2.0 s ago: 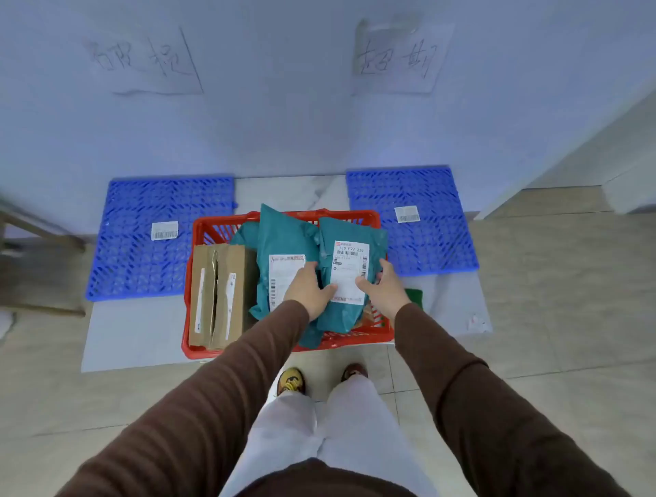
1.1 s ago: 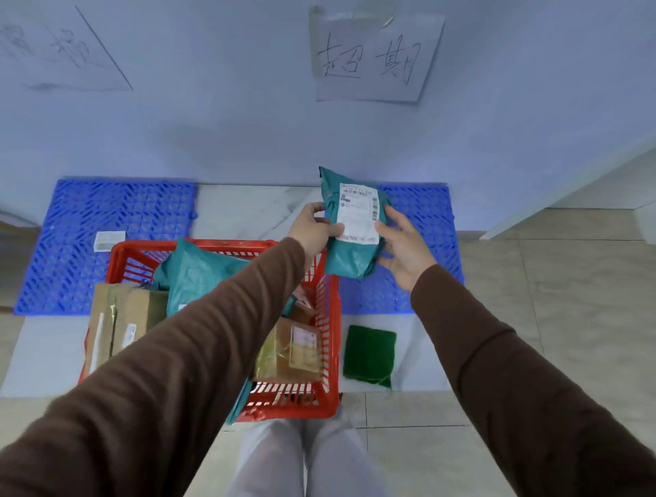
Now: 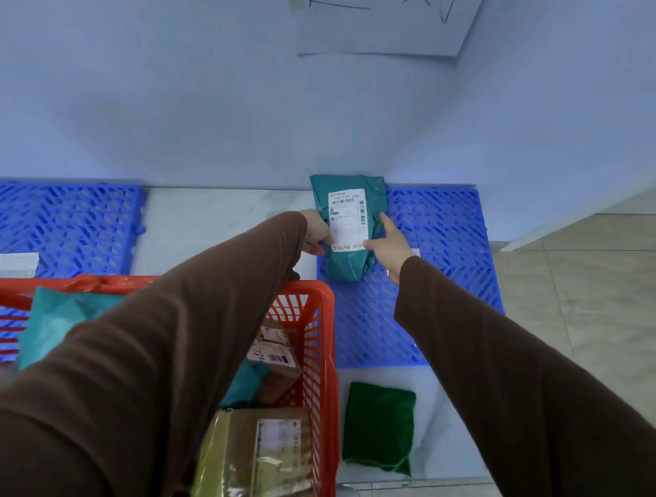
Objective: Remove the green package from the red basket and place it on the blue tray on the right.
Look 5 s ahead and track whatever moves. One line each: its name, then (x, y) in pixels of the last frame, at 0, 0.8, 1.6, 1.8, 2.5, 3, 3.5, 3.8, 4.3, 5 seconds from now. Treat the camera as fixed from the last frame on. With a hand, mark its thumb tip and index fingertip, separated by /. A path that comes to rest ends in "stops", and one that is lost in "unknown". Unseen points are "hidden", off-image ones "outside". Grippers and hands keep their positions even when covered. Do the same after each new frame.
green package with pointed corner: (64, 320) (64, 320) (154, 407) (154, 410) (382, 304) (439, 258) (417, 225) stops
left hand: (331, 243)/(328, 237) (172, 307)/(167, 245) outside outside/(25, 480) (365, 448)/(346, 355) (429, 313)/(409, 269) (409, 256)/(394, 221) (412, 267)/(390, 231) (439, 287)/(394, 240) outside
right hand: (366, 244)/(383, 214) (252, 307)/(286, 250) outside outside (463, 438)/(458, 388) (491, 308)/(489, 280) (451, 252)/(447, 231) (448, 255)/(454, 235) (476, 269)/(463, 237) outside/(108, 480)

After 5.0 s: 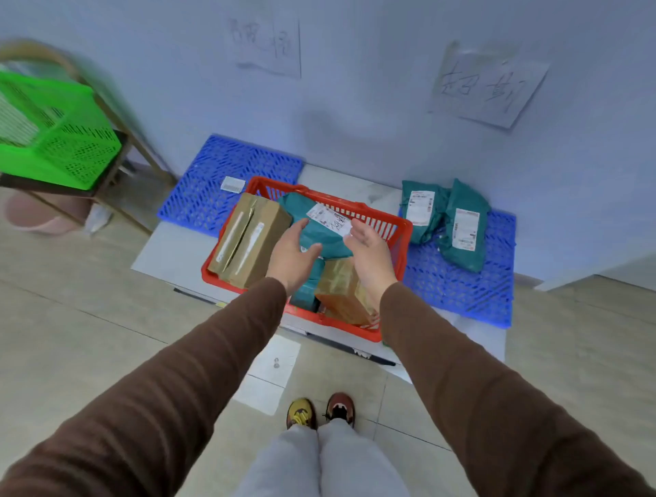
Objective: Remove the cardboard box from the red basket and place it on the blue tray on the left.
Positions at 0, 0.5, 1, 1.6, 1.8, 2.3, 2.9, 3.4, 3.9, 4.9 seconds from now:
long cardboard box with split seam: (247, 240) (257, 236) (261, 244) (260, 217) (239, 182) (189, 141) (205, 145) stops
green package with handwritten label: (320, 225) (320, 225) (320, 225) (320, 225) (320, 225) (320, 225) (320, 225) (320, 225) (320, 225) (302, 218)
left hand: (319, 246)/(306, 221) (240, 237)/(232, 219) (228, 246)/(226, 229) (223, 214)/(227, 201) (200, 177)/(204, 165) (146, 144)/(153, 134) (175, 151)/(183, 138) (182, 157)/(186, 144) (171, 140)/(171, 125) (279, 200)/(273, 193)
right hand: (345, 238)/(351, 220) (284, 238)/(299, 229) (256, 255)/(275, 241) (263, 213)/(275, 199) (239, 175)/(249, 161) (184, 146)/(191, 141) (201, 161)/(214, 148) (200, 162)/(218, 152) (186, 139)/(208, 130) (324, 217)/(347, 218)

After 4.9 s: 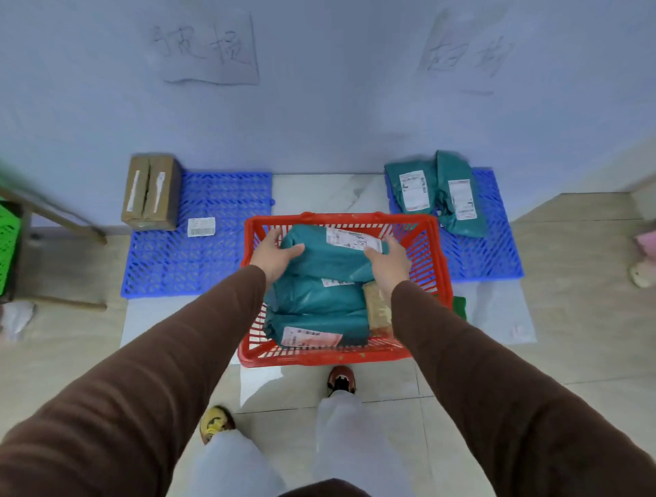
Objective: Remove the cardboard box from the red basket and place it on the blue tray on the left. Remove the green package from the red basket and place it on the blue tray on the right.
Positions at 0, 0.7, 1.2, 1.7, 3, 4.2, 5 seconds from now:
green package with handwritten label: (333, 252) (341, 239) (401, 202) (479, 209) (493, 191) stops
left hand: (309, 244)/(285, 233) (312, 218)/(299, 233) (388, 200)/(362, 201) (490, 197)/(468, 177) (503, 208)/(486, 183) (499, 209)/(468, 189) (398, 279)/(370, 264)
right hand: (364, 247)/(382, 236) (396, 231)/(398, 221) (464, 183)/(464, 168) (513, 210)/(511, 165) (511, 204)/(506, 196) (505, 191)/(500, 171) (424, 264)/(420, 249)

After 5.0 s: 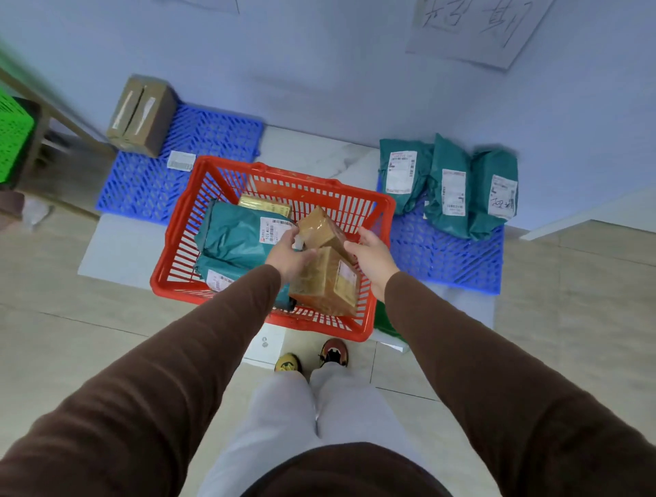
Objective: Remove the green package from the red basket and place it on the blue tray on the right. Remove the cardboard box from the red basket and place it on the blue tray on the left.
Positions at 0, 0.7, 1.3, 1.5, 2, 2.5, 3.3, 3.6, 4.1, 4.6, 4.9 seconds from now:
cardboard box with yellow-white label: (326, 281) (317, 281) (278, 201) (231, 178) (108, 156) (148, 126) (192, 118) (190, 114) stops
left hand: (317, 252)/(300, 230) (332, 263)/(298, 256) (255, 207)/(238, 209) (196, 189)/(185, 194) (50, 169)/(72, 179) (112, 139)/(125, 150) (173, 125)/(184, 134) (170, 121)/(184, 134) (158, 110)/(171, 126) (156, 166)/(170, 173) (174, 206)/(189, 213)
right hand: (348, 243)/(357, 228) (322, 281)/(336, 261) (263, 210)/(333, 175) (210, 189)/(259, 176) (84, 171)/(117, 167) (133, 142)/(146, 130) (188, 129)/(197, 128) (187, 128)/(196, 124) (176, 109)/(198, 109) (197, 165)/(218, 157) (234, 216)/(253, 208)

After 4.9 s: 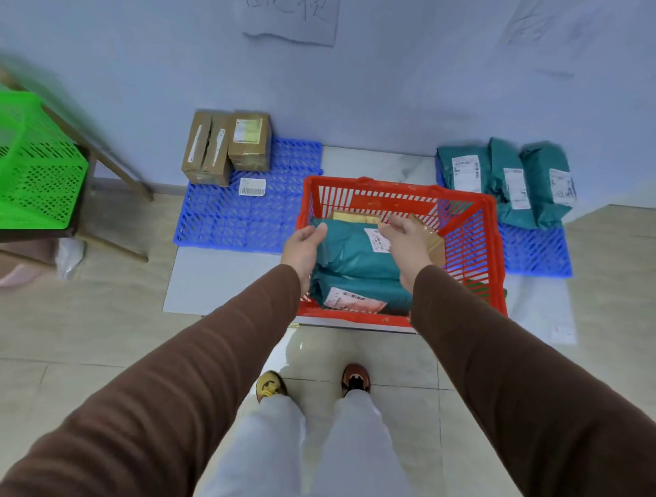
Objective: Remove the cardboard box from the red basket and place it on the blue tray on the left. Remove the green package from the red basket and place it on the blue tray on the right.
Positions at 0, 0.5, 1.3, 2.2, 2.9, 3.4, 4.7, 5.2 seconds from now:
long green package with white label: (356, 249) (363, 250) (357, 231) (527, 204) (595, 253) (529, 247) (535, 247) (535, 247)
left hand: (328, 223)/(320, 230) (344, 239)/(327, 236) (342, 234)/(332, 229) (478, 216)/(472, 210) (578, 256)/(561, 260) (505, 255)/(479, 259) (551, 238)/(536, 240) (440, 246)/(442, 249)
right hand: (380, 226)/(387, 218) (402, 258)/(410, 252) (396, 241)/(405, 244) (559, 217)/(545, 217) (617, 260)/(609, 260) (546, 261)/(549, 262) (585, 226)/(565, 231) (485, 235)/(472, 240)

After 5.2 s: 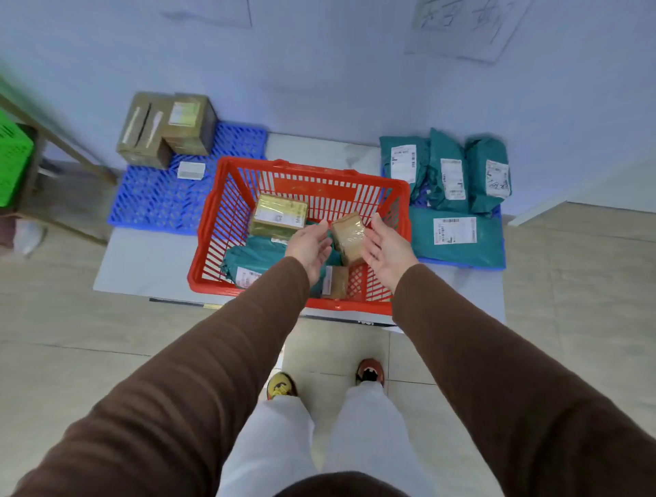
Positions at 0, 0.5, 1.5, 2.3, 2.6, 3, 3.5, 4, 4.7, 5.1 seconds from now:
small cardboard box with handwritten number: (350, 238) (352, 237) (322, 208) (170, 130) (198, 113) (221, 120) (229, 128) stops
left hand: (328, 224)/(330, 228) (341, 212)/(331, 210) (303, 174)/(296, 195) (129, 128)/(137, 135) (170, 112)/(177, 122) (204, 122)/(209, 135) (217, 139)/(223, 150) (209, 135)/(216, 148) (198, 152)/(208, 159) (236, 216)/(238, 218)
right hand: (369, 214)/(364, 220) (372, 222)/(363, 235) (327, 209)/(338, 205) (163, 138)/(181, 131) (204, 120)/(199, 110) (230, 130)/(238, 123) (239, 147)/(247, 137) (228, 134)/(247, 132) (225, 150)/(246, 147) (280, 213)/(301, 210)

